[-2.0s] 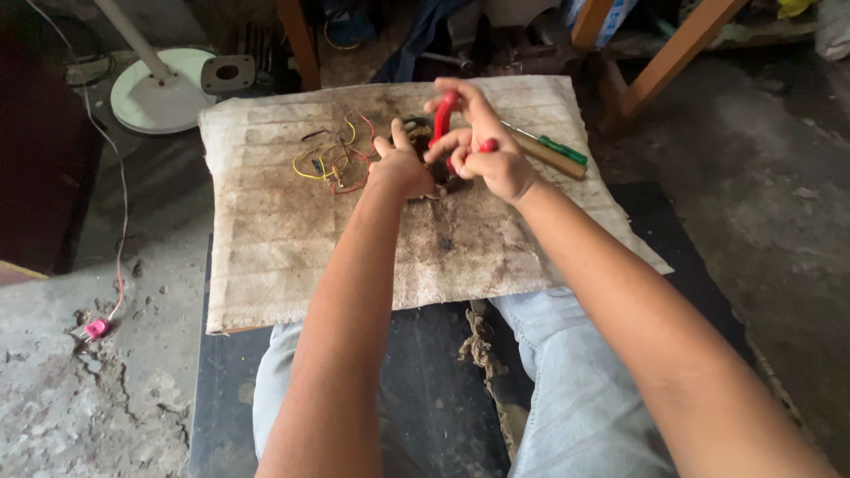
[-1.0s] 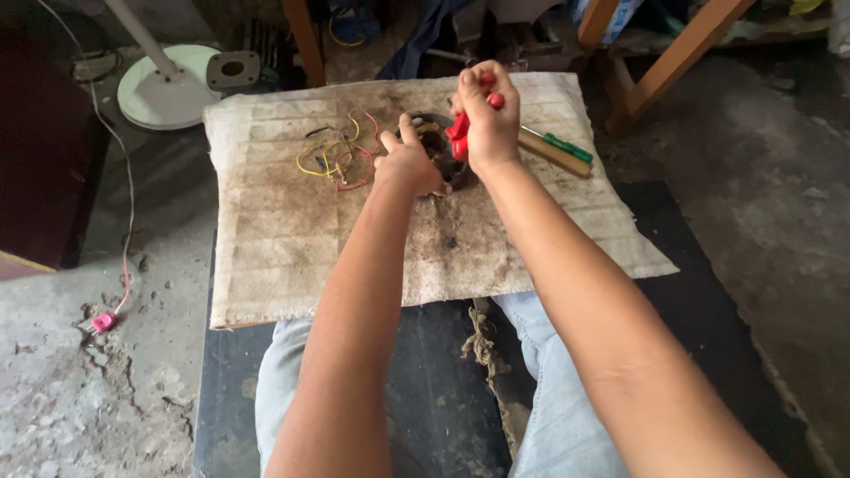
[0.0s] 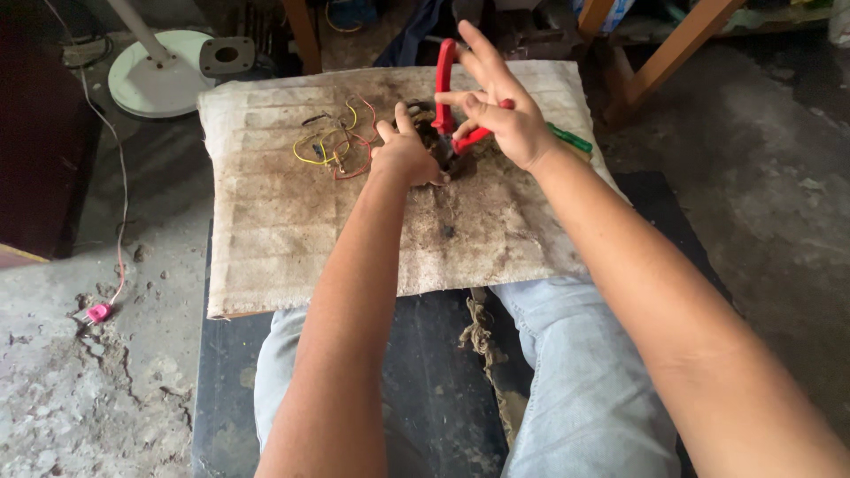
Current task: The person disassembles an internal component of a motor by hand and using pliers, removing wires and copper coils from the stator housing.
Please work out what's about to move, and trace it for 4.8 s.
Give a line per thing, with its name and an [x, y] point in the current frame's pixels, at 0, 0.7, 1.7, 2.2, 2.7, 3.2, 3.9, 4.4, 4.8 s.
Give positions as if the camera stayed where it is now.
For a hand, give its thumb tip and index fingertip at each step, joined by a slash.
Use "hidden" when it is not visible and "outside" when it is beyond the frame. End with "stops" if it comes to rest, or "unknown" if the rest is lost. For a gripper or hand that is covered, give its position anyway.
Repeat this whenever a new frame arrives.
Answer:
red-handled cutting pliers: [454, 119] [430, 124] [431, 110] [432, 116] [464, 106] [415, 113] [414, 114] [424, 111] [426, 112]
right hand: [466, 97]/[473, 22] [437, 130]/[404, 74] [404, 101]/[415, 94] [424, 118]/[404, 68] [491, 72]/[481, 20] [373, 81]/[379, 81] [381, 69]/[372, 77] [382, 75]/[384, 77] [407, 45]/[395, 57]

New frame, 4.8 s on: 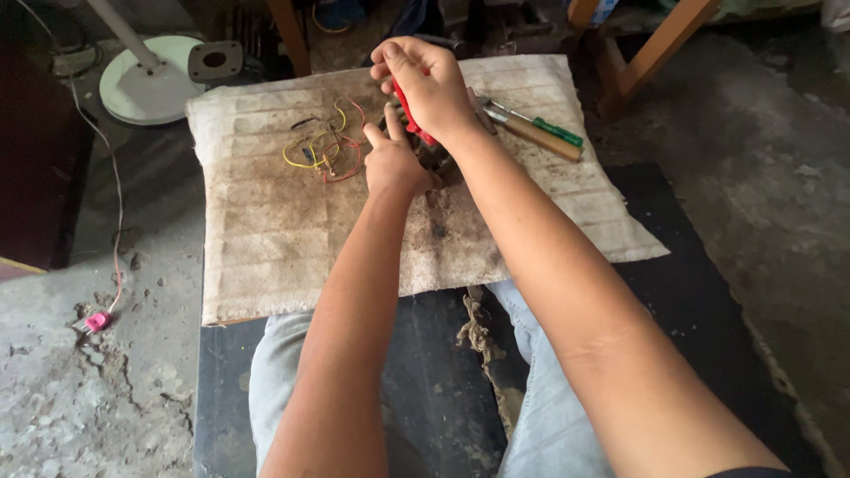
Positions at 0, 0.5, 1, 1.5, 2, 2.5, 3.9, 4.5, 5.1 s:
red-handled cutting pliers: [410, 114] [415, 108] [430, 112] [471, 119] [452, 110] [404, 111] [415, 112] [418, 117] [460, 121]
right hand: [388, 47]/[377, 60] [381, 77]/[386, 68] [409, 47]/[420, 72] [525, 50]/[511, 72] [467, 87]/[484, 53] [392, 106]/[366, 80] [385, 90]/[388, 85] [389, 83]/[401, 88] [487, 38]/[487, 67]

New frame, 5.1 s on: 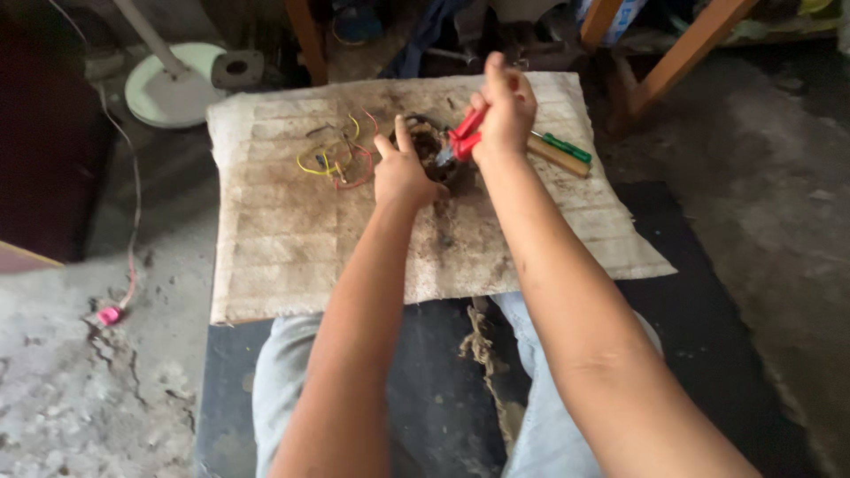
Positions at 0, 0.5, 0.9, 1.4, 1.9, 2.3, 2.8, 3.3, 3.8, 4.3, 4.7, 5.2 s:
red-handled cutting pliers: [466, 135] [495, 164] [500, 164] [492, 164] [486, 159] [478, 120] [440, 131] [446, 128] [461, 129] [487, 141] [506, 157] [509, 155]
left hand: [446, 198]/[392, 112] [447, 201]/[389, 116] [446, 166]/[394, 118] [437, 175]/[393, 115] [439, 198]/[392, 118] [430, 199]/[389, 120] [432, 203]/[390, 120] [427, 198]/[391, 116] [428, 202]/[401, 117] [430, 205]/[404, 118] [435, 203]/[402, 117] [447, 171]/[398, 116]
right hand: [494, 57]/[494, 84] [549, 132]/[533, 142] [548, 135]/[533, 140] [535, 141]/[532, 139] [520, 153]/[524, 127] [507, 106]/[520, 34] [446, 139]/[428, 57] [440, 88]/[436, 80] [452, 85]/[472, 87] [538, 85]/[525, 101] [567, 138]/[544, 144] [575, 141]/[544, 133]

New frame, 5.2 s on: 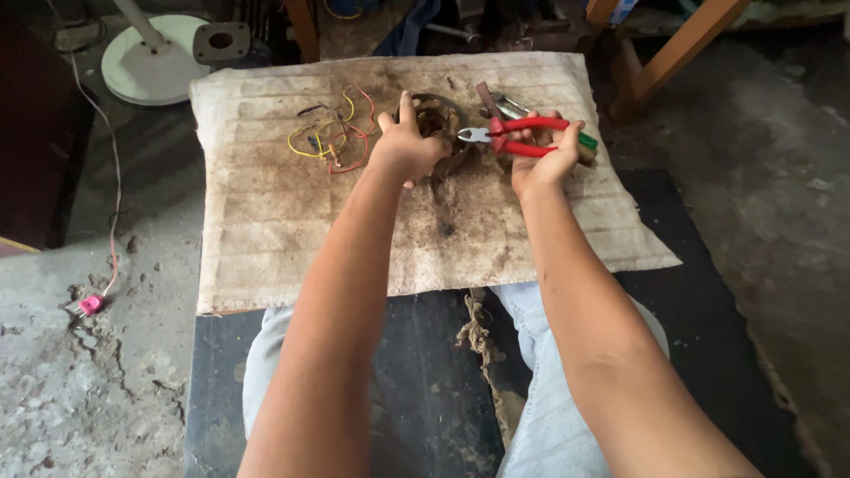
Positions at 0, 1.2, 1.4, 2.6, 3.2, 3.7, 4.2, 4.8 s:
red-handled cutting pliers: [513, 135] [446, 98] [448, 106] [481, 115] [445, 102] [436, 97] [442, 102] [454, 108]
left hand: [448, 152]/[397, 91] [432, 185]/[390, 92] stops
right hand: [582, 122]/[550, 112] [441, 98]/[440, 10] [444, 96]/[441, 49] [540, 66]/[522, 78] [459, 44]/[459, 1] [439, 61]/[430, 10] [450, 67]/[449, 1] [466, 88]/[470, 50]

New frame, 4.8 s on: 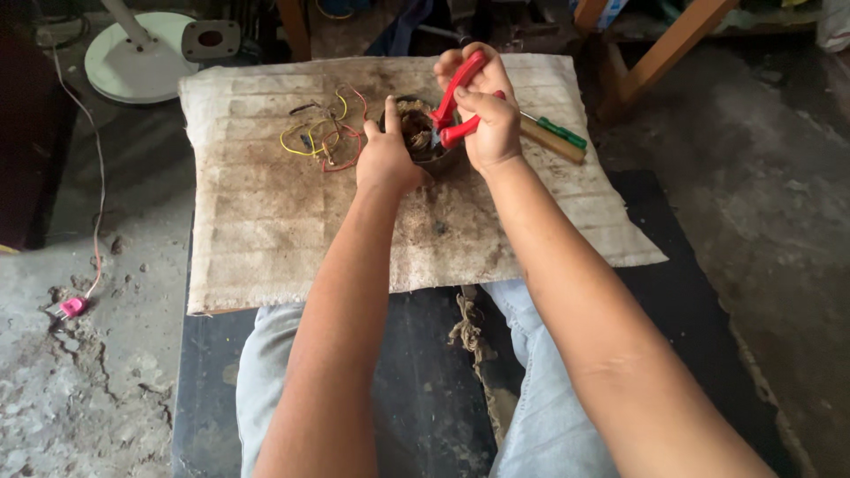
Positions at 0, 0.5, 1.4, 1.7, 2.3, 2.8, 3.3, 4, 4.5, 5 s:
red-handled cutting pliers: [453, 112] [464, 127] [482, 95] [503, 162] [509, 149] stops
left hand: [427, 184]/[383, 94] [427, 188]/[391, 92] [418, 181]/[391, 97] [433, 189]/[386, 94] [438, 169]/[418, 124] [428, 176]/[424, 150] [427, 173]/[425, 151] [434, 177]/[420, 145] [437, 182]/[418, 142] [441, 167]/[425, 146]
right hand: [465, 91]/[469, 55] [509, 58]/[501, 76] [444, 88]/[470, 96] [451, 178]/[466, 174] [444, 164]/[460, 156] [446, 173]/[461, 168] stops

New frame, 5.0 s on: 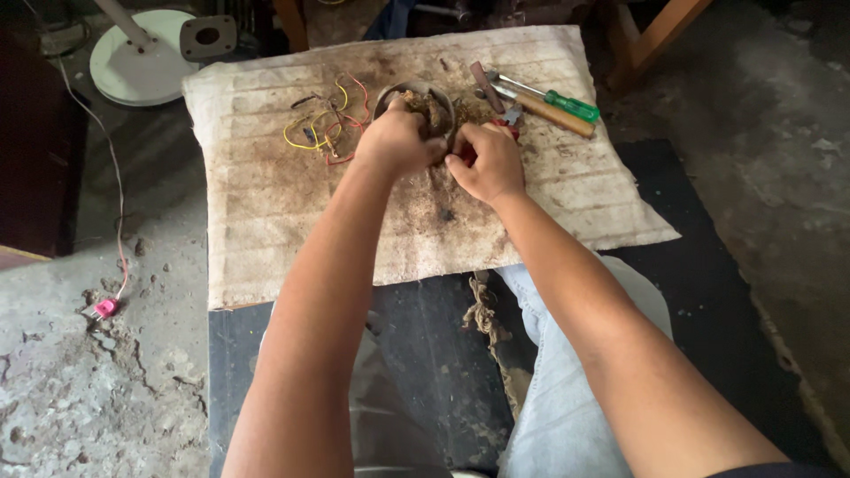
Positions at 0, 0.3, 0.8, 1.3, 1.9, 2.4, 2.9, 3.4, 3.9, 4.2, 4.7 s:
left hand: [441, 152]/[424, 131] [424, 144]/[420, 102] [427, 127]/[420, 96] [418, 127]/[418, 113] [430, 152]/[417, 136] [420, 138]/[430, 118] [427, 138]/[420, 124] [441, 165]/[423, 123] [439, 162]/[417, 114] [427, 158]/[422, 126] [417, 158]/[398, 110]

